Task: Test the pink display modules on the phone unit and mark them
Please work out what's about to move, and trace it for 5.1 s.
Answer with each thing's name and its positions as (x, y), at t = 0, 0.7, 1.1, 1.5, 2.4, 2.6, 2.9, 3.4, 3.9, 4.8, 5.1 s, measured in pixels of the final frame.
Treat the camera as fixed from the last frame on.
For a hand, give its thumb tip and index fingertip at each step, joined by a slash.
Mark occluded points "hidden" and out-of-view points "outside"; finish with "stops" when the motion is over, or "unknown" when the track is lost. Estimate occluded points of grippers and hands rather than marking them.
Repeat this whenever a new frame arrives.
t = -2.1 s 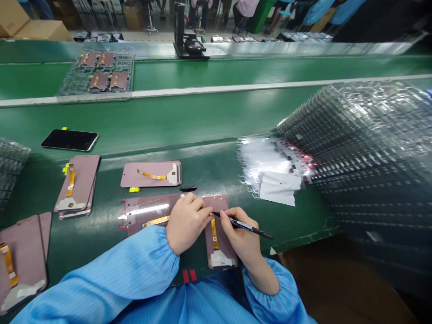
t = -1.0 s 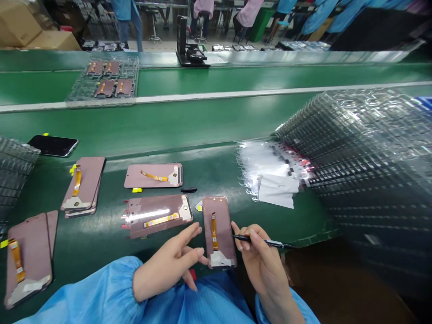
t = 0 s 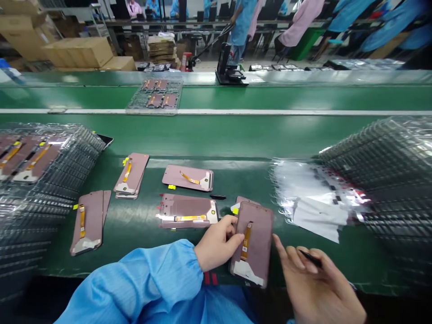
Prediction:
black marker pen: (311, 258) (311, 245) (292, 239) (309, 231) (284, 202) (282, 201) (280, 201) (280, 201) (311, 221) (312, 246) (274, 230)
pink display module: (252, 243) (107, 211) (87, 222) (91, 217) stops
pink display module: (238, 204) (238, 204) (238, 204) (238, 204) (248, 216) (247, 215) (247, 215) (247, 215) (250, 213) (258, 228) (130, 217)
left hand: (243, 237)/(245, 229) (99, 204)/(100, 196) (74, 220)/(77, 213) (179, 211)/(183, 203) (242, 205)/(241, 201) (241, 205)/(242, 201) (242, 205)/(241, 201) (242, 206)/(242, 201) (240, 208)/(244, 195) (242, 225)/(246, 222) (124, 216)/(128, 205)
right hand: (321, 258)/(318, 259) (315, 243)/(316, 245) (298, 237)/(298, 236) (281, 216)/(277, 222) (254, 198)/(256, 205) (255, 198)/(256, 205) (254, 199)/(255, 205) (253, 198)/(254, 206) (294, 211)/(287, 220) (314, 241)/(307, 243) unknown

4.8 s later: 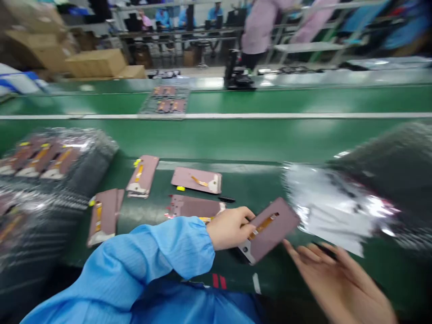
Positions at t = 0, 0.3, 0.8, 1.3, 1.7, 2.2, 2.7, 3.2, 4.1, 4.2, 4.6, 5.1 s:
black marker pen: (327, 252) (285, 230) (237, 204) (256, 209) (277, 215) stops
pink display module: (269, 230) (151, 211) (102, 222) (109, 228) (103, 248) (95, 281) (118, 232) (117, 237) (120, 247) (120, 247) hidden hidden
stack of pink display modules: (113, 209) (113, 209) (113, 209) (113, 227) (109, 246) (101, 278) (125, 227) (122, 232) (128, 239) (128, 240) (124, 267) (110, 298)
left hand: (252, 228)/(255, 225) (136, 213)/(139, 204) (95, 226)/(90, 220) (110, 244)/(101, 224) (66, 293)/(57, 294) (86, 307)/(84, 293) (113, 265)/(98, 247) (137, 235)/(105, 227) (128, 260)/(95, 232) (128, 261)/(94, 233) (121, 292)/(123, 231) outside/(125, 266)

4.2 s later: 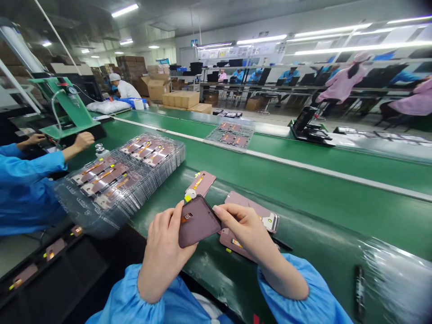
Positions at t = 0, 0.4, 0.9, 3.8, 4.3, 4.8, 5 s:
black marker pen: (360, 292) (360, 292) (360, 292) (360, 292) (360, 292) (360, 292) (373, 262)
stack of pink display modules: (198, 221) (188, 239) (181, 253) hidden hidden hidden hidden
left hand: (192, 237)/(185, 202) (198, 250)/(195, 212) (154, 249)/(202, 235) unknown
right hand: (214, 208)/(212, 223) (220, 206)/(211, 217) (220, 209)/(216, 220) (199, 234)/(203, 240) (239, 222)/(237, 223) (350, 265)/(362, 279) (352, 266)/(350, 271)

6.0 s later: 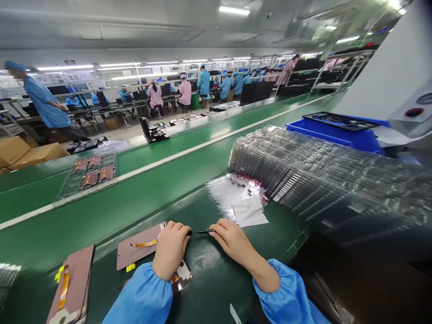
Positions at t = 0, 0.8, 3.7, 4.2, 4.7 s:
black marker pen: (206, 232) (208, 238) (226, 220) stops
black foam tray: hidden hidden hidden outside (234, 166)
pink display module: hidden hidden hidden outside (230, 151)
pink display module: hidden hidden hidden outside (241, 190)
black pen cap: (189, 233) (198, 235) (213, 213) stops
left hand: (188, 235)/(191, 233) (210, 276)/(209, 254) unknown

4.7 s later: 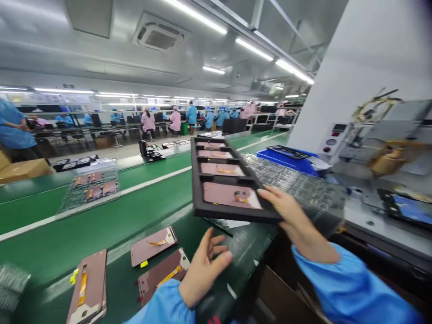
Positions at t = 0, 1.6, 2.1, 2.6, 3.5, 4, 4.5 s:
black foam tray: (226, 177) (172, 199) stops
pink display module: (221, 169) (170, 196) (172, 195) (171, 192) (170, 211) (166, 204) (161, 248)
pink display module: (232, 195) (171, 213) (171, 213) (171, 213) (171, 213) (167, 207) (162, 256)
right hand: (244, 187)/(245, 184) (170, 192)/(171, 189) (169, 195)/(169, 193) (165, 189)/(165, 187) (163, 206)/(165, 205) (161, 196)/(162, 196) (153, 235)/(153, 240)

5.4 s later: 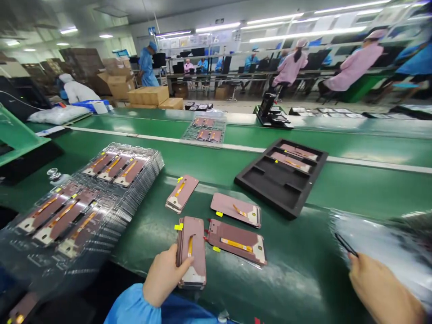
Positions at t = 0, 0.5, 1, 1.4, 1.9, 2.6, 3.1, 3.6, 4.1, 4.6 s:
black marker pen: hidden hidden (270, 243) (215, 232) (207, 240) (207, 238) (213, 242) (212, 244) (224, 242) (218, 244)
pink display module: (192, 250) (192, 256) (194, 254) (195, 256) (195, 256) (196, 256) (195, 255) (195, 255) (153, 242) (154, 236)
left hand: (189, 258)/(183, 258) (175, 243)/(171, 245) (187, 241)/(192, 236) (189, 240)/(192, 235) (191, 241)/(192, 235) (190, 242)/(191, 234) (189, 241)/(189, 225) (191, 241)/(188, 222) (151, 228)/(144, 216) (188, 243)/(192, 236)

